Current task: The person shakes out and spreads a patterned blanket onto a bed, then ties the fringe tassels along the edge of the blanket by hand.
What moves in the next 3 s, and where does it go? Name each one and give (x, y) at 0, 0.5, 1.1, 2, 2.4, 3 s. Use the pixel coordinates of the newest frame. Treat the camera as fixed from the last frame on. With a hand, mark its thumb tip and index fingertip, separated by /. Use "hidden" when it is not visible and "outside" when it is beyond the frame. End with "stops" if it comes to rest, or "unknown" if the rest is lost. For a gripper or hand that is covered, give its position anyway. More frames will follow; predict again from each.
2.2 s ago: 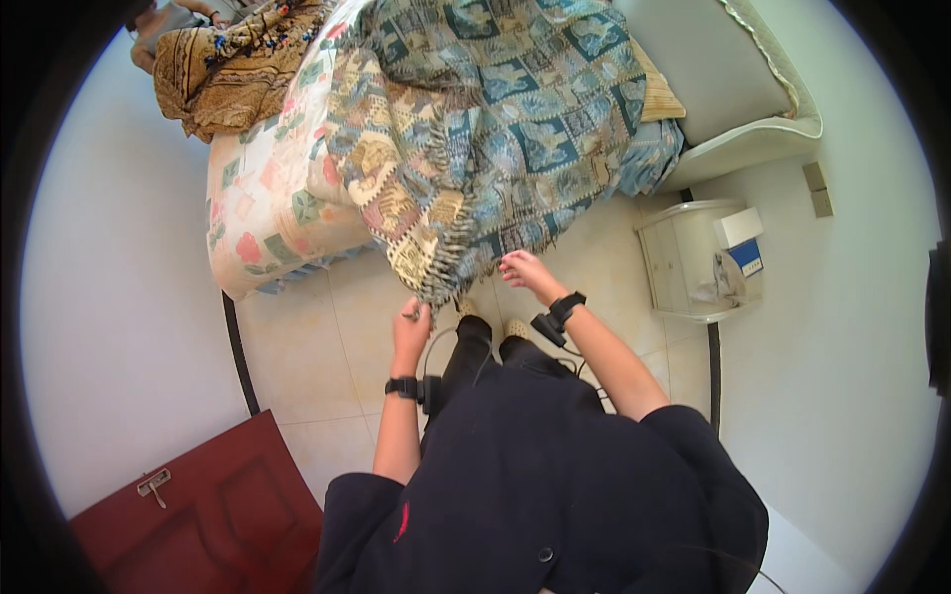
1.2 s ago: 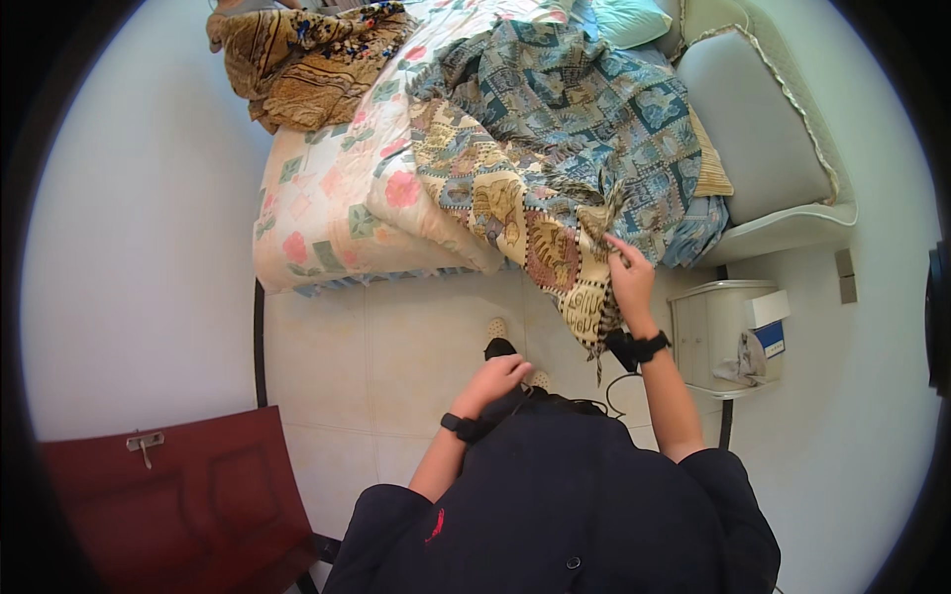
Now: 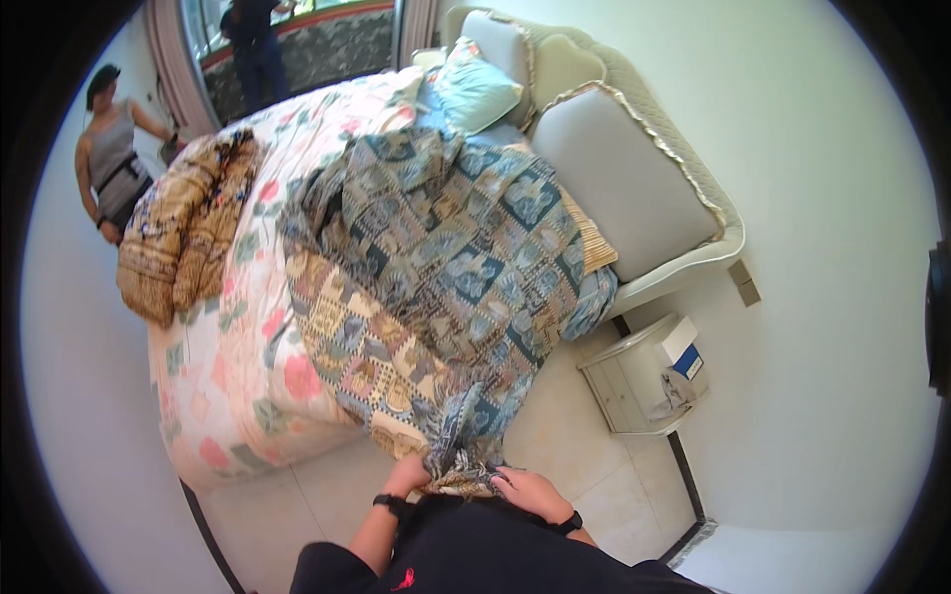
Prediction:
blue patterned fringed blanket: (438, 275) (450, 295) (511, 273) (580, 309) (533, 297) (489, 260)
left hand: (428, 478)/(430, 467) (487, 515)/(496, 502) (410, 382)/(397, 367) (428, 400)/(428, 408) (387, 433)/(391, 437) (564, 420)/(553, 413)
right hand: (500, 481)/(501, 471) (500, 429)/(491, 425) (631, 518)/(618, 509) (777, 438)/(774, 438) (713, 346)/(710, 337) (561, 381)/(546, 378)

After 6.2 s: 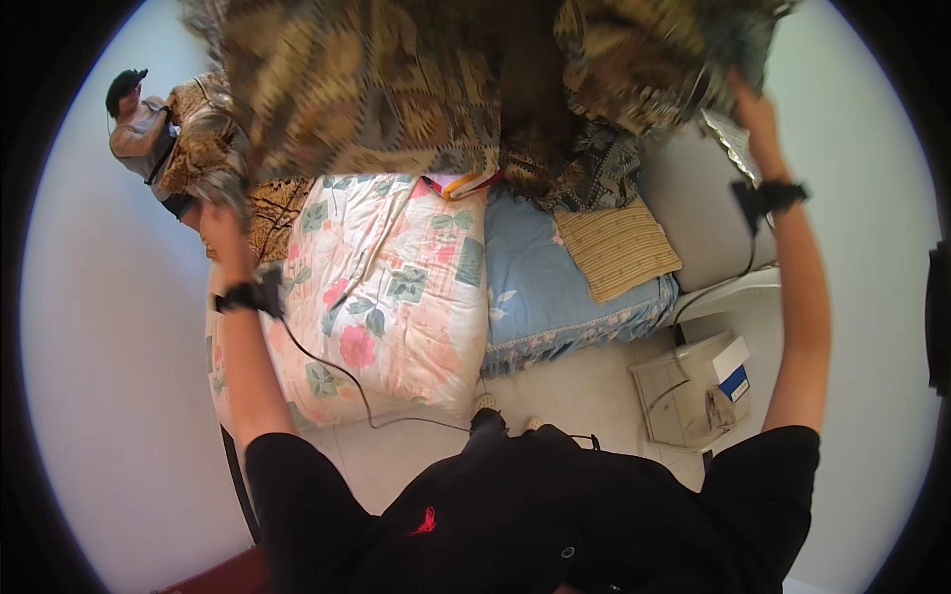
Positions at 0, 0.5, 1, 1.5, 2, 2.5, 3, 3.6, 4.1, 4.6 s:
blue patterned fringed blanket: (475, 89) (565, 294) (540, 179) (533, 190) (502, 83) (511, 58) (491, 20) (501, 5) (510, 18) (515, 19)
left hand: (220, 203)/(217, 190) (375, 445)/(378, 431) (381, 416)/(363, 427) (403, 440)/(396, 455) (470, 247)/(463, 253) (501, 113)/(493, 135) (441, 21)/(462, 37) (478, 16)/(477, 18) (471, 25)/(467, 30) (481, 36)/(470, 40)
right hand: (731, 74)/(737, 80) (701, 430)/(702, 421) (698, 436)/(694, 429) (664, 429)/(681, 434) (598, 10)/(599, 13) (544, 27)/(544, 47) (505, 24)/(494, 35) (516, 11)/(505, 8) (495, 24)/(495, 31) (508, 20)/(509, 25)

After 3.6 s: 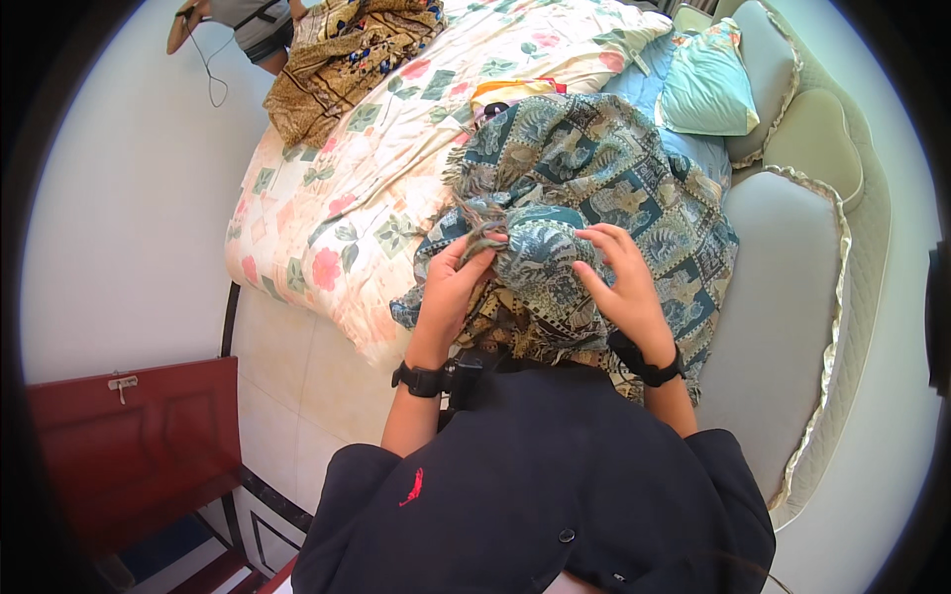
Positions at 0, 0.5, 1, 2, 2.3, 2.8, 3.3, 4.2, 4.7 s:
blue patterned fringed blanket: (580, 215) (586, 235) (590, 243) (586, 277) (591, 273) (586, 260) (585, 258) (575, 272) (576, 270)
left hand: (495, 245)/(505, 233) (484, 246)/(484, 240) (479, 280)/(474, 263) (500, 312)/(499, 310) (476, 296)/(477, 282) (511, 320)/(504, 312) (502, 300)/(504, 293) (516, 316)/(514, 293) (483, 308)/(503, 316)
right hand: (578, 258)/(581, 225) (529, 256)/(528, 259) (556, 260)/(551, 267) (519, 343)/(522, 336) (533, 308)/(528, 301) (541, 306)/(531, 306) (527, 311)/(516, 301) (525, 308)/(514, 307) (520, 306)/(507, 305)

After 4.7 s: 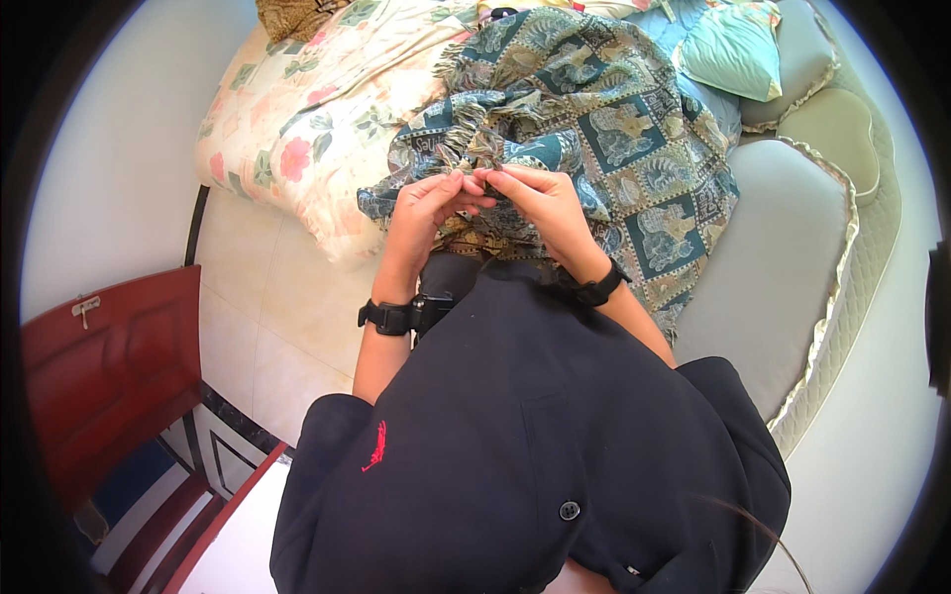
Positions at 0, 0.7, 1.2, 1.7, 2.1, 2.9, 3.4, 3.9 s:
blue patterned fringed blanket: (572, 146) (525, 166) (534, 167) (563, 168) (560, 168) (561, 154) (562, 157) (568, 150)
left hand: (457, 171)/(479, 186) (386, 227)/(408, 227) (389, 217)/(394, 210) (404, 216)/(410, 219) (410, 209)/(423, 209) (409, 210)/(423, 192) (388, 198)/(384, 175) (416, 186)/(442, 183)
right hand: (501, 173)/(485, 172) (408, 207)/(402, 201) (411, 214)/(408, 205) (414, 238)/(416, 230) (420, 231)/(420, 228) (434, 214)/(423, 209) (438, 200)/(435, 204) (449, 193)/(444, 197)

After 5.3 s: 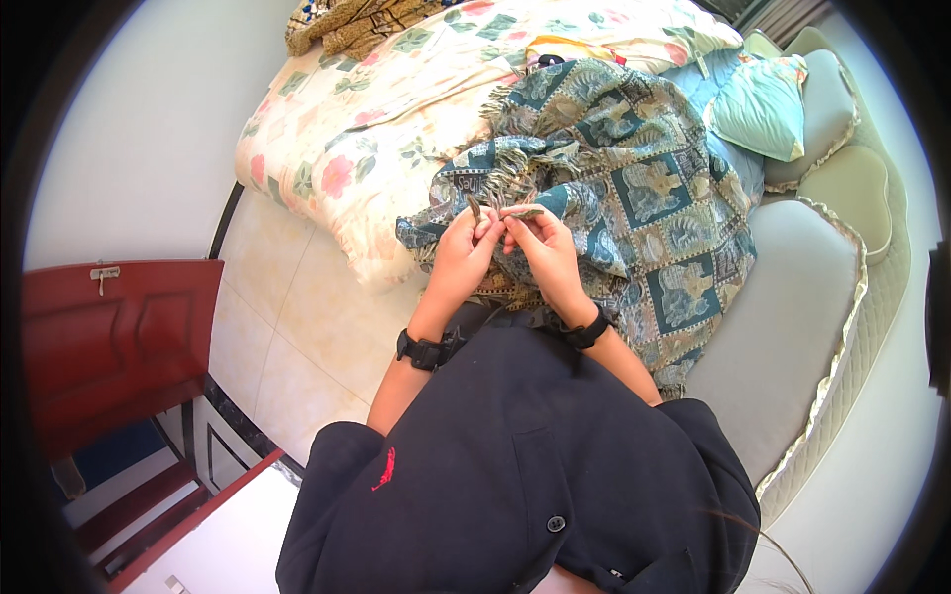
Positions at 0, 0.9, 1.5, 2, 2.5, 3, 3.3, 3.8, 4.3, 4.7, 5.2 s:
blue patterned fringed blanket: (602, 193) (595, 192) (594, 193) (597, 194) (596, 194) (649, 227) (656, 232) (643, 262) (630, 275) (618, 193) (594, 201)
left hand: (499, 218)/(493, 216) (522, 233)/(511, 228) (515, 228)/(507, 225) (521, 228)/(506, 227) (513, 220)/(496, 230) (520, 224)/(501, 229) (549, 239)/(532, 231) (534, 244)/(518, 231) (522, 250)/(519, 243) (513, 249)/(522, 242) (524, 216)/(529, 218)
right hand: (513, 215)/(505, 208) (532, 222)/(525, 218) (531, 218)/(522, 212) (527, 209)/(528, 172) (535, 235)/(533, 228) (547, 239)/(535, 233) (563, 256)/(565, 247) (535, 261)/(543, 253) (535, 265)/(540, 258) (527, 250)/(528, 244) (536, 235)/(533, 230)

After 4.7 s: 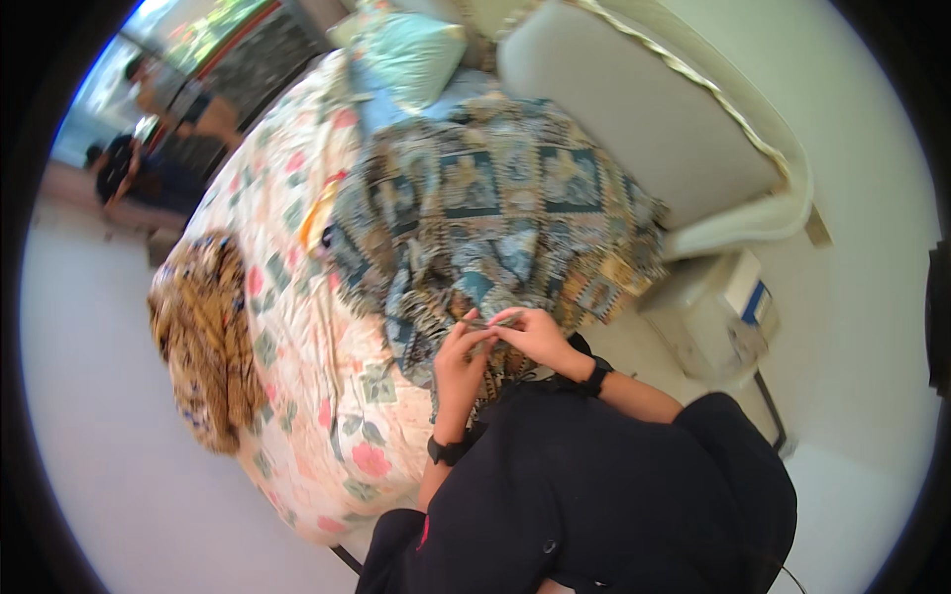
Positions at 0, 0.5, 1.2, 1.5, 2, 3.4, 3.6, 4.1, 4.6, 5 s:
blue patterned fringed blanket: (490, 230) (491, 254) (502, 227) (506, 231) (495, 231) (511, 214) stops
left hand: (506, 336)/(503, 327) (482, 317)/(485, 313) (523, 298)/(523, 302) (532, 297)/(527, 291) (519, 289)/(513, 288) (536, 261)/(534, 252) (533, 257)/(531, 251) (539, 260)/(526, 257) (509, 261)/(502, 283) (517, 264)/(510, 288)
right hand: (511, 325)/(506, 322) (501, 313)/(496, 314) (532, 289)/(527, 300) (533, 285)/(532, 291) (521, 266)/(517, 273) (529, 239)/(509, 227) (532, 233)/(512, 222) (537, 234)/(522, 235) (541, 237)/(530, 238) (530, 258)/(518, 255)

